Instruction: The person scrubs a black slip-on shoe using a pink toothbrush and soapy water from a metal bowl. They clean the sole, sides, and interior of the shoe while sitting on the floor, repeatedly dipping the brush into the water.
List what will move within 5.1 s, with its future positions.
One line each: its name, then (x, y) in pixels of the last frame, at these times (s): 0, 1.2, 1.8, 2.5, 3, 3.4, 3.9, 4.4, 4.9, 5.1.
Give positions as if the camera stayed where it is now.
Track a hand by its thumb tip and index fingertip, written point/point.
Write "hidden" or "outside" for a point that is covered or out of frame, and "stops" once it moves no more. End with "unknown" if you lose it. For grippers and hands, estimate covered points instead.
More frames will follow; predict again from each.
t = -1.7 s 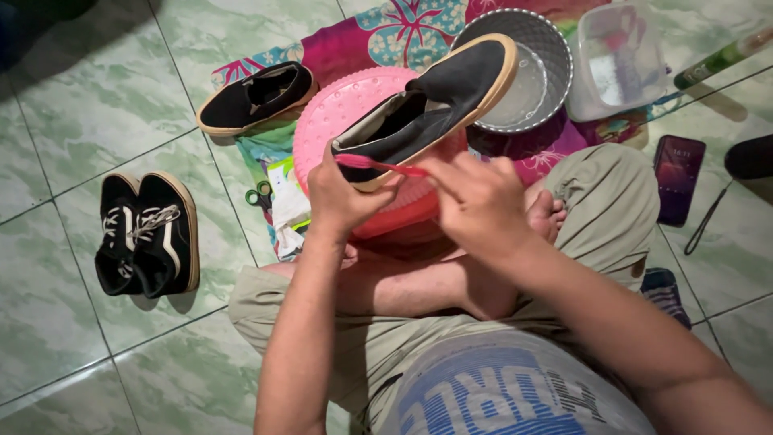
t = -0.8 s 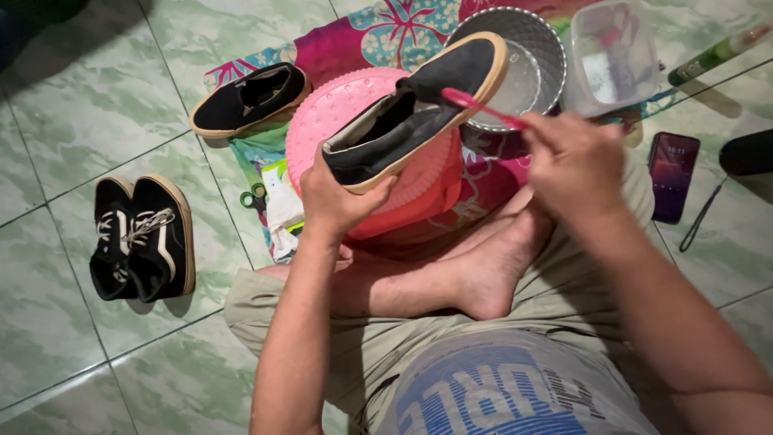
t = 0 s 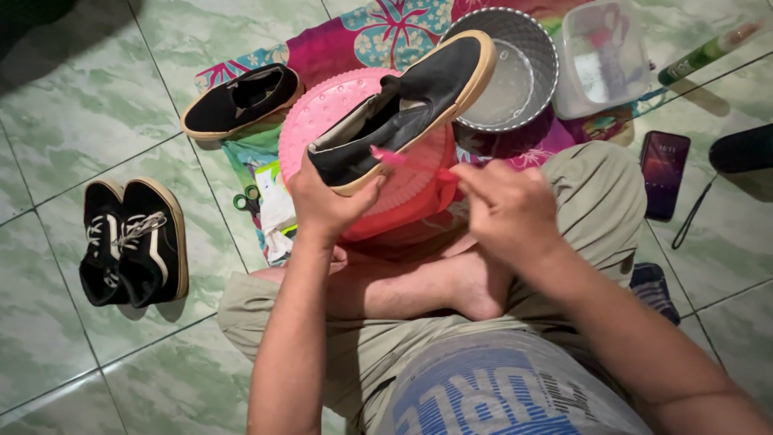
black slip-on shoe with tan sole: (405, 112) (385, 100) (390, 97) (399, 86) (402, 86) (400, 91) (402, 90) stops
pink toothbrush: (423, 168) (515, 91) (551, 121) (409, 132) (365, 152) (351, 159) (443, 98) (456, 105) (481, 90) (413, 148)
left hand: (382, 175)/(334, 148) (358, 165)/(313, 129) (366, 160)/(325, 128) (379, 150)/(332, 129) (376, 163)/(334, 140) (371, 170)/(348, 158) (381, 155)/(337, 136) (384, 154)/(336, 133) (388, 158)/(338, 133) (385, 151)/(338, 128)
right hand: (462, 185)/(452, 176) (532, 124)/(532, 104) (561, 136)/(560, 115) (458, 158)/(433, 139) (424, 178)/(395, 154) (407, 174)/(378, 161) (483, 134)/(466, 118) (494, 141)/(479, 122) (505, 124)/(500, 105) (452, 184)/(432, 162)

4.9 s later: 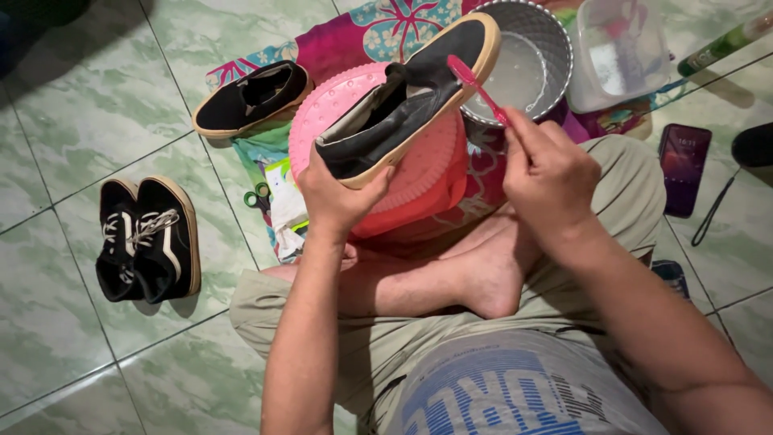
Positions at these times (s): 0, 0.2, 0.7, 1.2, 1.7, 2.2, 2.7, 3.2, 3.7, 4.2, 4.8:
pink toothbrush: (486, 97) (416, 156) (419, 152) (401, 158) (447, 139) (495, 102) (506, 101) (452, 117) (430, 144) (407, 144) (473, 117)
left hand: (391, 166)/(340, 141) (387, 159)/(340, 136) (387, 163)/(342, 141) (391, 170)/(343, 149) (389, 169)/(338, 145) (389, 171)/(336, 145) (389, 170)/(339, 143) (379, 153)/(336, 127) (386, 165)/(339, 138) (383, 162)/(338, 140) (392, 170)/(342, 146)
right hand: (511, 131)/(505, 111) (456, 193)/(435, 170) (474, 165)/(443, 149) (448, 166)/(433, 164) (484, 161)/(471, 149) (522, 135)/(517, 120) (530, 133)/(525, 116) (476, 157)/(467, 132) (459, 178)/(445, 153) (448, 179)/(430, 154) (500, 153)/(495, 126)

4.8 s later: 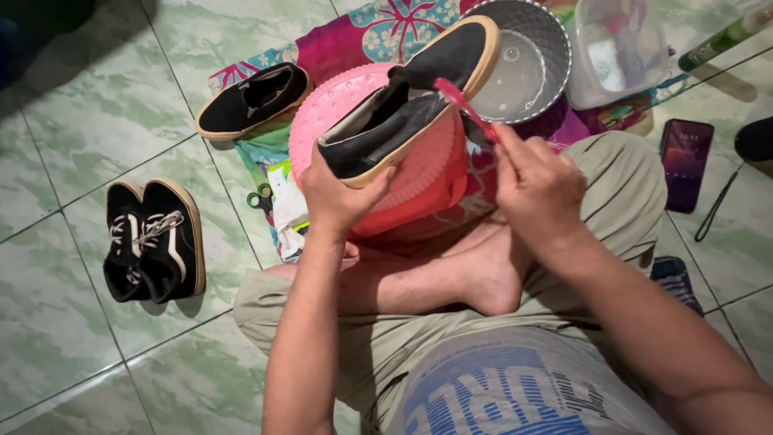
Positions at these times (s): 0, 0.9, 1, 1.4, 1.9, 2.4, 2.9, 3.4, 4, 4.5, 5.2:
black slip-on shoe with tan sole: (411, 103) (411, 99) (410, 99) (412, 96) (425, 99) (420, 101) (416, 101) (350, 136) (361, 107) (372, 117) (385, 96)
pink toothbrush: (472, 115) (450, 119) (394, 157) (395, 170) (395, 167) (460, 139) (483, 111) (559, 113) (477, 167) (523, 74) (557, 96)
left hand: (392, 169)/(342, 145) (389, 166)/(341, 143) (387, 167)/(346, 147) (387, 166)/(345, 146) (406, 174)/(358, 134) (395, 168)/(349, 135) (395, 171)/(343, 144) (299, 175)/(259, 94) (288, 77)/(262, 47) (455, 179)/(356, 156) (425, 168)/(343, 128)
right hand: (500, 150)/(495, 123) (481, 158)/(470, 136) (433, 188)/(416, 164) (440, 185)/(420, 167) (458, 189)/(422, 166) (505, 155)/(483, 141) (519, 138)/(506, 122) (551, 159)/(550, 147) (470, 189)/(465, 185) (534, 90)/(532, 95) (567, 114)/(572, 109)

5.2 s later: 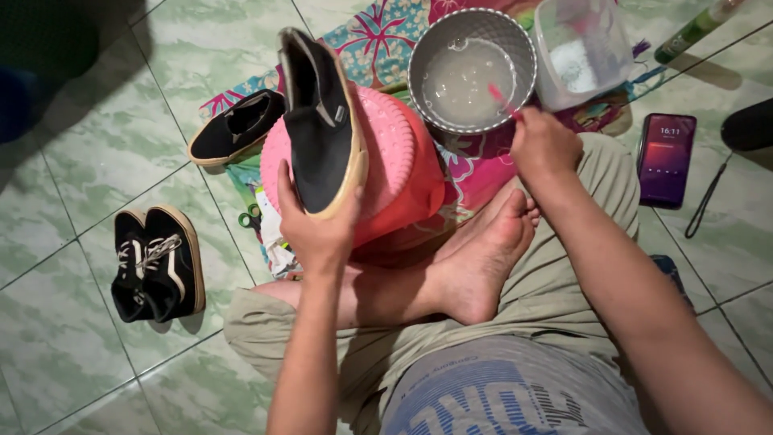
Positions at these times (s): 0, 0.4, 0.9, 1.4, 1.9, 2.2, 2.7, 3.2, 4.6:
black slip-on shoe with tan sole: (324, 123) (333, 114) (325, 125) (325, 134) (341, 146) (344, 141) (333, 161) (325, 165) (313, 145)
pink toothbrush: (507, 106) (498, 100) (493, 112) (491, 106) (448, 112) (365, 166) (398, 146) (378, 162) (408, 134)
left hand: (359, 191)/(276, 160) (307, 197)/(295, 159) (311, 205)/(264, 181) (252, 189)/(262, 184) (264, 194)/(268, 188) (270, 193)/(275, 194) (252, 201)/(258, 202) (246, 205)/(242, 176) (225, 172)/(216, 151)
right hand: (518, 123)/(524, 118) (509, 118)/(515, 111) (506, 126)/(507, 117) (506, 122)/(507, 112) (468, 147)/(466, 129) (404, 190)/(388, 184) (446, 154)/(421, 147) (435, 163)/(399, 155) (435, 146)/(426, 137)

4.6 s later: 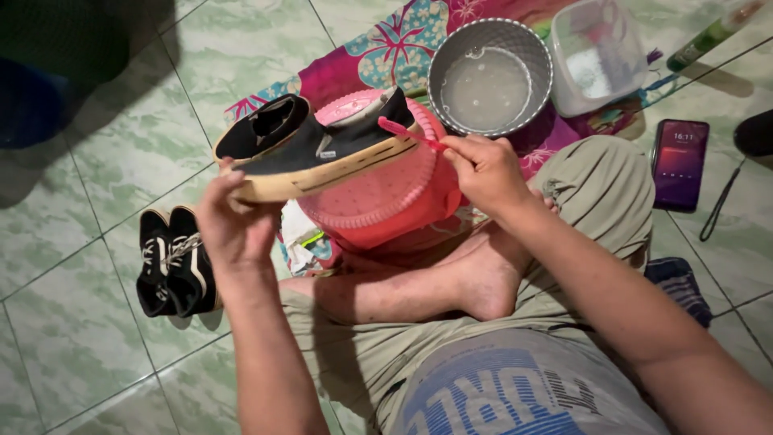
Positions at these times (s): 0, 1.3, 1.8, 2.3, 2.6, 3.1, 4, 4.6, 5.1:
black slip-on shoe with tan sole: (324, 150) (302, 140) (307, 141) (301, 138) (294, 144) (301, 139) (303, 125) (304, 119) (303, 117)
pink toothbrush: (418, 139) (412, 161) (422, 142) (503, 90) (504, 85) (514, 111) (545, 88) (457, 107) (424, 128)
left hand: (240, 175)/(231, 155) (265, 145)/(279, 111) (289, 144)/(273, 137) (285, 150)/(270, 144) (267, 149)/(265, 135) (268, 144)/(271, 135) (260, 134)/(272, 109) (264, 122)/(262, 110) (265, 121)/(266, 110)
right hand: (444, 151)/(435, 142) (441, 170)/(432, 161) (455, 157)/(446, 144) (525, 120)/(521, 97) (518, 98)/(514, 98) (537, 134)/(529, 127) (561, 121)/(564, 94) (481, 118)/(481, 107) (443, 138)/(446, 130)

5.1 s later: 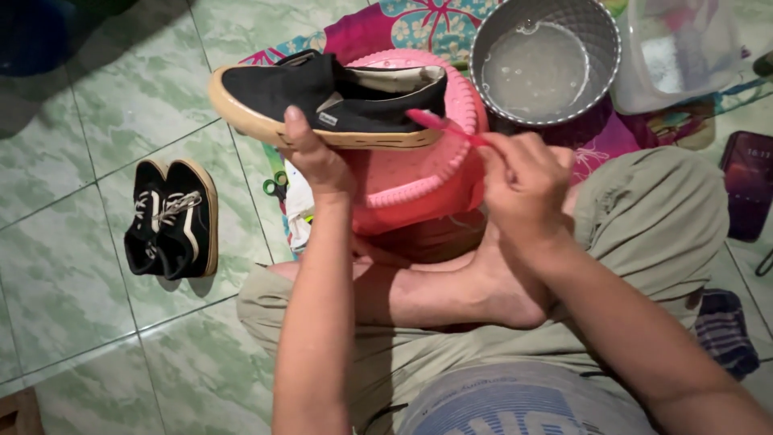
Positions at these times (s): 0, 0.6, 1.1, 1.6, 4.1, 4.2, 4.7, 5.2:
black slip-on shoe with tan sole: (329, 103) (330, 101) (327, 104) (322, 108) (326, 121) (320, 122) (319, 129) (323, 121)
pink toothbrush: (457, 132) (473, 118) (479, 97) (443, 111) hidden (343, 93) (349, 136) (328, 153)
left hand: (289, 102)/(291, 89) (295, 109)/(286, 96) (296, 96)/(278, 94) (282, 113)/(280, 90) (282, 126)/(300, 132) (273, 125)/(295, 130) (258, 130)/(284, 108) (260, 123)/(285, 109)
right hand: (475, 145)/(479, 137) (500, 141)/(495, 136) (495, 111)/(490, 108) (469, 110)/(465, 103) unknown

